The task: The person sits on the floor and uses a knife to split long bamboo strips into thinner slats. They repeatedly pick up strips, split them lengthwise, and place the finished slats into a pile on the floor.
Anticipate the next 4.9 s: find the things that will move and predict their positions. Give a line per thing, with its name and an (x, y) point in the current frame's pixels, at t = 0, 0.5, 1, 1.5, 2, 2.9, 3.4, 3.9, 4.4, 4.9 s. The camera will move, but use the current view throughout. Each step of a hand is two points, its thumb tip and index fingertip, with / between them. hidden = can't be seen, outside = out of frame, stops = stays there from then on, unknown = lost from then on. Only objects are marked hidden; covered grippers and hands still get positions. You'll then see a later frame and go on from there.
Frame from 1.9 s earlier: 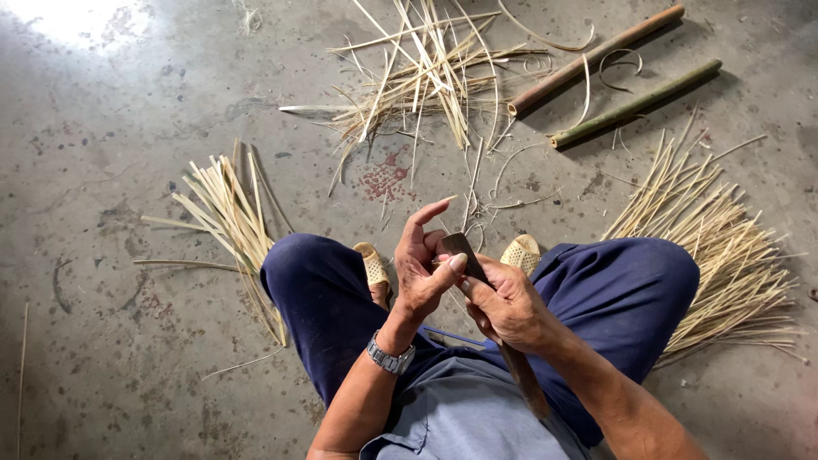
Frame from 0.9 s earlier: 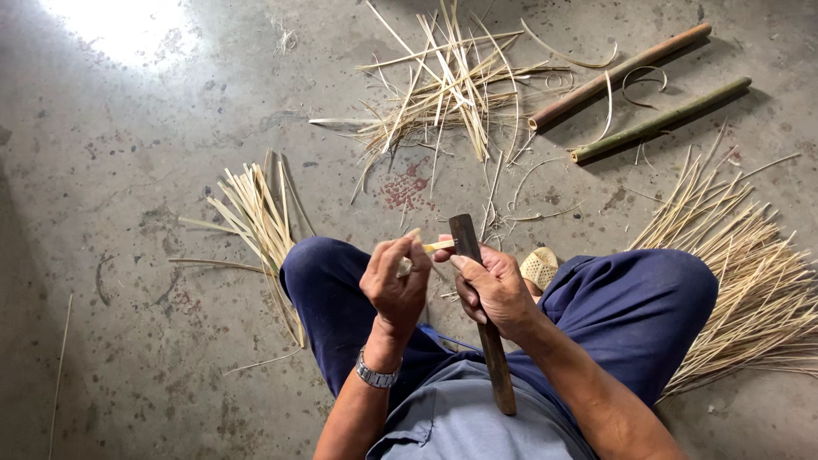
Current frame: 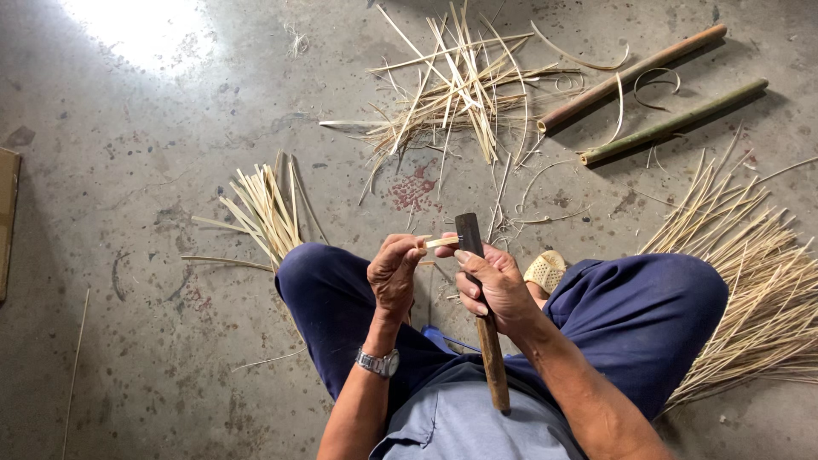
wooden-handled knife: (484, 313) (483, 279) (463, 258) (458, 258) (466, 244) (450, 256) (476, 234) (654, 140) (525, 196) (419, 223)
long pale bamboo strip: (435, 243) (446, 229) (434, 224) (427, 223) (427, 223) (428, 220) (469, 194) (513, 105) (490, 141) (411, 128)
left hand: (421, 252)/(421, 244) (437, 236)/(436, 231) (425, 236)/(414, 229) (410, 231)/(401, 220) (407, 226)/(399, 219) (404, 232)/(400, 222) (433, 225)/(429, 208) (415, 183)/(430, 148) (246, 215)/(259, 184) (303, 252)/(309, 215)
right hand: (464, 254)/(445, 241) (456, 233)/(450, 221) (443, 217)/(438, 221) (449, 211)/(442, 217) (445, 216)/(445, 208) (422, 221)/(425, 220) (454, 193)/(454, 201) outside/(576, 58) (541, 107)/(500, 141) (347, 198)/(350, 202)

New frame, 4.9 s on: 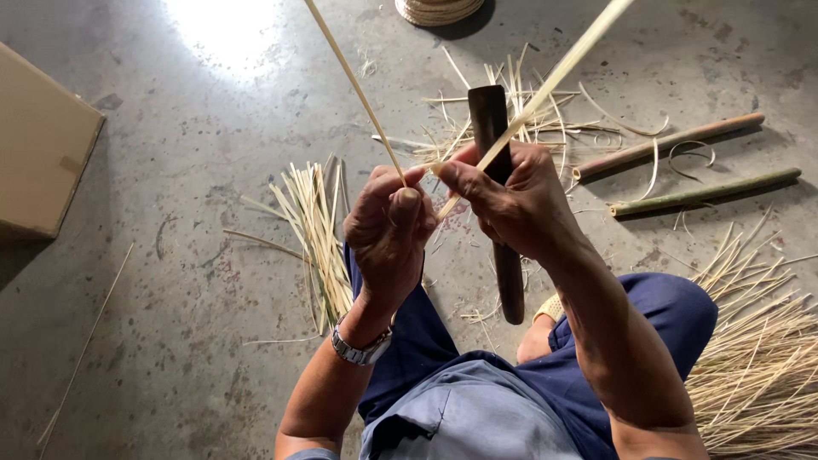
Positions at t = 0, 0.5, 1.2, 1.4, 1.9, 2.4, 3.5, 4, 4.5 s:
wooden-handled knife: (500, 204) (517, 241) (513, 262) (502, 258) (485, 273) (464, 285) (491, 285) (502, 285) (541, 269)
long pale bamboo strip: (518, 124) (563, 167) (555, 191) (554, 187) (549, 174) (517, 171) (531, 200) (542, 205) (577, 189)
flat bamboo slat: hidden (270, 146) (191, 167) (195, 162) (205, 151) (375, 225) (201, 258) (210, 210) (272, 187)
left hand: (409, 198)/(419, 174) (325, 203)/(338, 185) (314, 236)/(330, 220) (360, 238)/(376, 222) (359, 251)/(380, 241) (393, 260)/(418, 253) (355, 290)/(380, 278) (365, 282)/(387, 274) (347, 242)/(352, 221)
right hand: (450, 169)/(446, 177) (503, 181)/(487, 198) (494, 208)/(484, 222) (474, 219)/(469, 224) (463, 233)/(452, 245) (429, 256)/(430, 264) (461, 246)/(458, 259) (474, 246)/(469, 257) (504, 239)/(499, 242)

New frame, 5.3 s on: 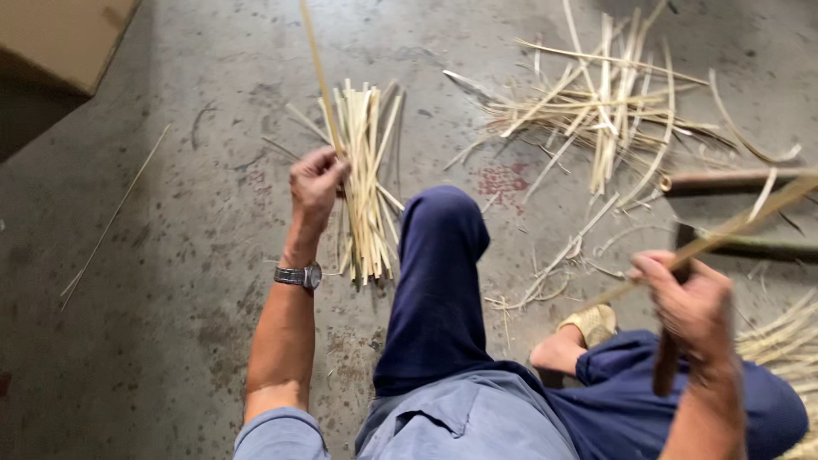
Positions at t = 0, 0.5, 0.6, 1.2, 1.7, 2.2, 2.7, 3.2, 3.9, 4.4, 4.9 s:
wooden-handled knife: (674, 310) (684, 305) (675, 297) (607, 345) (574, 347) (672, 414) (725, 430) (704, 455) (629, 420) (588, 407) (579, 403)
long pale bamboo strip: (709, 240) (668, 271) (652, 270) (480, 162) (487, 183) (499, 251) (524, 262) (525, 237) (592, 357) (558, 368) (555, 368)
left hand: (344, 162)/(347, 153) (434, 231)/(436, 212) (517, 279)/(525, 242) (511, 252)/(523, 253) (507, 236)/(516, 220) (390, 113)/(392, 105) (381, 113)/(383, 104) (357, 49)/(366, 45) (574, 371)/(584, 353) (551, 379)/(566, 361) (552, 376)/(565, 360)
right hand: (644, 262)/(640, 259) (658, 256)/(650, 257) (650, 250)/(638, 251) (586, 279)/(564, 285) (546, 302)/(542, 309) (634, 401)/(636, 408) (692, 411)/(681, 412) (685, 404)/(670, 406) (613, 418)/(598, 384) (564, 413)/(570, 369) (556, 408)/(565, 375)

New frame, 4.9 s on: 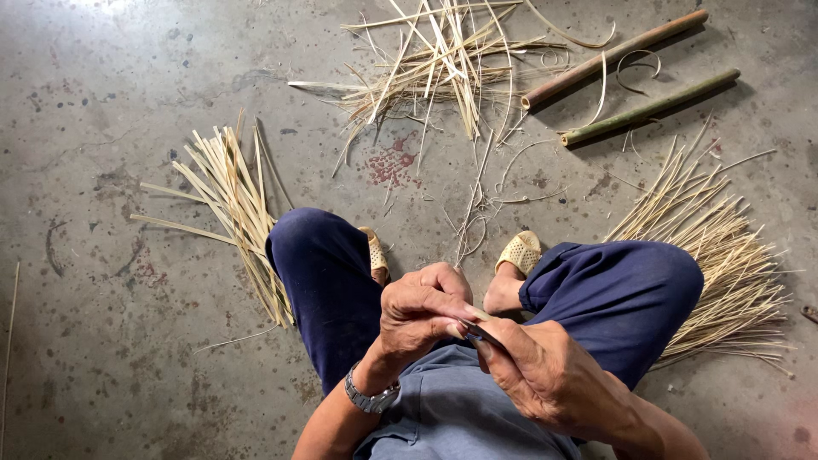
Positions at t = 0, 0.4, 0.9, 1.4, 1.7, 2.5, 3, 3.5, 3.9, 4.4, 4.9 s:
wooden-handled knife: (498, 345) (493, 348) (499, 346) (502, 342) (527, 336) (542, 337) (542, 329) (531, 314) (536, 302) (528, 280) (521, 277)
long pale bamboo strip: (463, 327) (461, 335) (456, 332) (459, 321) (453, 300) (437, 262) (467, 251) (473, 219) (469, 218) (458, 230) (423, 216)
left hand: (464, 336)/(467, 315) (467, 347)/(470, 322) (481, 355)/(484, 326) (482, 347)/(468, 328) (494, 322)/(491, 251) (527, 263)/(500, 199) (527, 240)/(486, 190) (467, 183)/(469, 211) (393, 177)/(421, 186) (440, 209)/(428, 165) (405, 187)/(414, 195)
right hand: (484, 360)/(476, 327) (481, 362)/(475, 331) (493, 375)/(489, 353) (499, 366)/(504, 349) (508, 345)/(508, 287) (519, 286)/(503, 277) (523, 262)/(502, 253) (509, 235)/(491, 225) (528, 223)/(498, 216) (525, 202)/(502, 211) (529, 200)/(506, 202)

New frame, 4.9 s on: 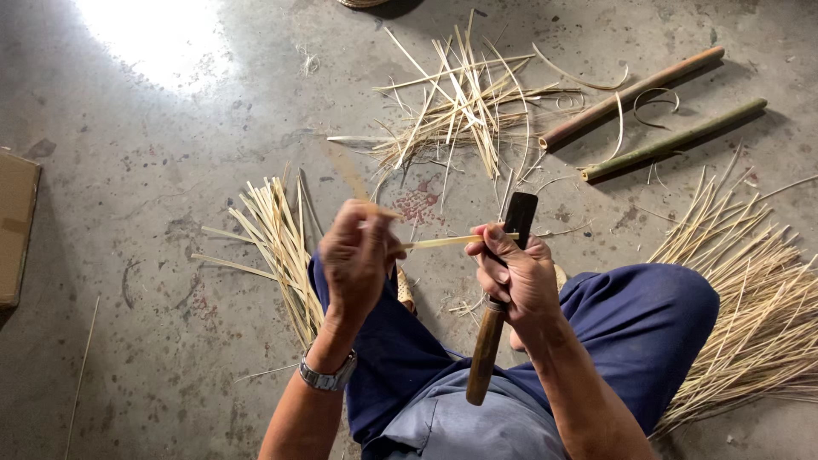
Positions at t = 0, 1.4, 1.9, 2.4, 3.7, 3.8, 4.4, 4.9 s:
wooden-handled knife: (498, 299) (472, 283) (481, 280) (489, 276) (473, 281) (475, 282) (494, 277) (441, 285)
long pale bamboo strip: (403, 245) (316, 219) (371, 241) (431, 158) (201, 198) (213, 192) (149, 198) (370, 270)
thin bamboo shaving: hidden (488, 211) (493, 216) (499, 213) (493, 212) (497, 216) (496, 218) (469, 222)
left hand: (383, 221)/(393, 228) (371, 237)/(381, 241) (371, 239)/(368, 224) (377, 247)/(377, 239) (345, 241)/(336, 227) (356, 243)/(345, 225) (307, 255)/(308, 243) (371, 274)/(369, 268)
right hand: (500, 228)/(480, 231) (456, 227)/(448, 239) (470, 219)/(457, 240) (486, 218)/(468, 235) (463, 219)/(449, 222) (464, 222)/(449, 225) (486, 217)/(472, 219) (401, 242)/(396, 251)

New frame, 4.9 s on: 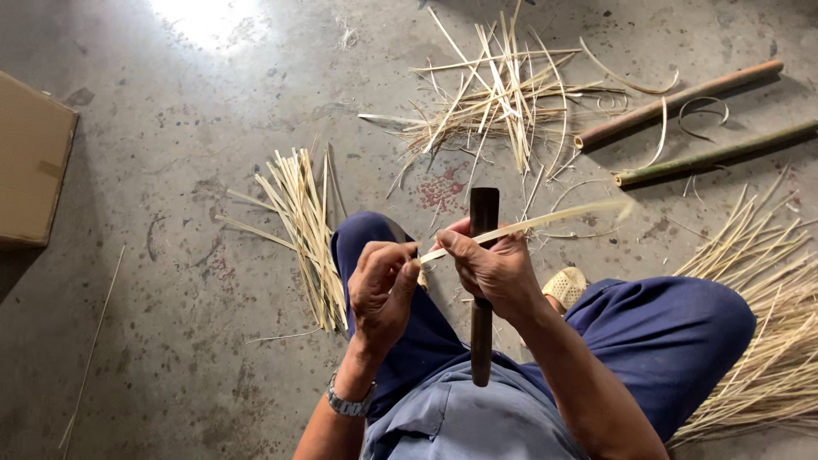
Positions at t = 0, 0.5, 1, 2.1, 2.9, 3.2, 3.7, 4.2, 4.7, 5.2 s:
wooden-handled knife: (483, 286) (480, 293) (492, 293) (537, 289) (560, 285) (571, 285) (653, 287) (527, 242) (498, 270) (532, 331)
long pale bamboo strip: (412, 258) (223, 243) (222, 207) (224, 252) (254, 225) (287, 211) (227, 188) (342, 218) (369, 247) (417, 271)
thin bamboo shaving: (524, 226) (520, 231) (510, 237) (547, 243) (554, 247) (563, 248) (634, 239) (574, 68) hidden hidden
left hand: (412, 263)/(410, 256) (383, 267)/(378, 256) (356, 273)/(356, 267) (355, 278)/(365, 274) (343, 250)/(349, 236) (360, 245)/(359, 224) (328, 249)/(332, 234) (407, 237)/(405, 220) (413, 263)/(404, 250) (405, 288)/(414, 290)
right hand: (449, 235)/(441, 243) (448, 246)/(442, 248) (457, 254)/(452, 255) (505, 246)/(502, 244) (537, 241)/(534, 239) (547, 239)/(546, 236) (646, 234)/(652, 232) (483, 198)/(476, 204) (460, 239)/(461, 252) (527, 255)/(492, 270)

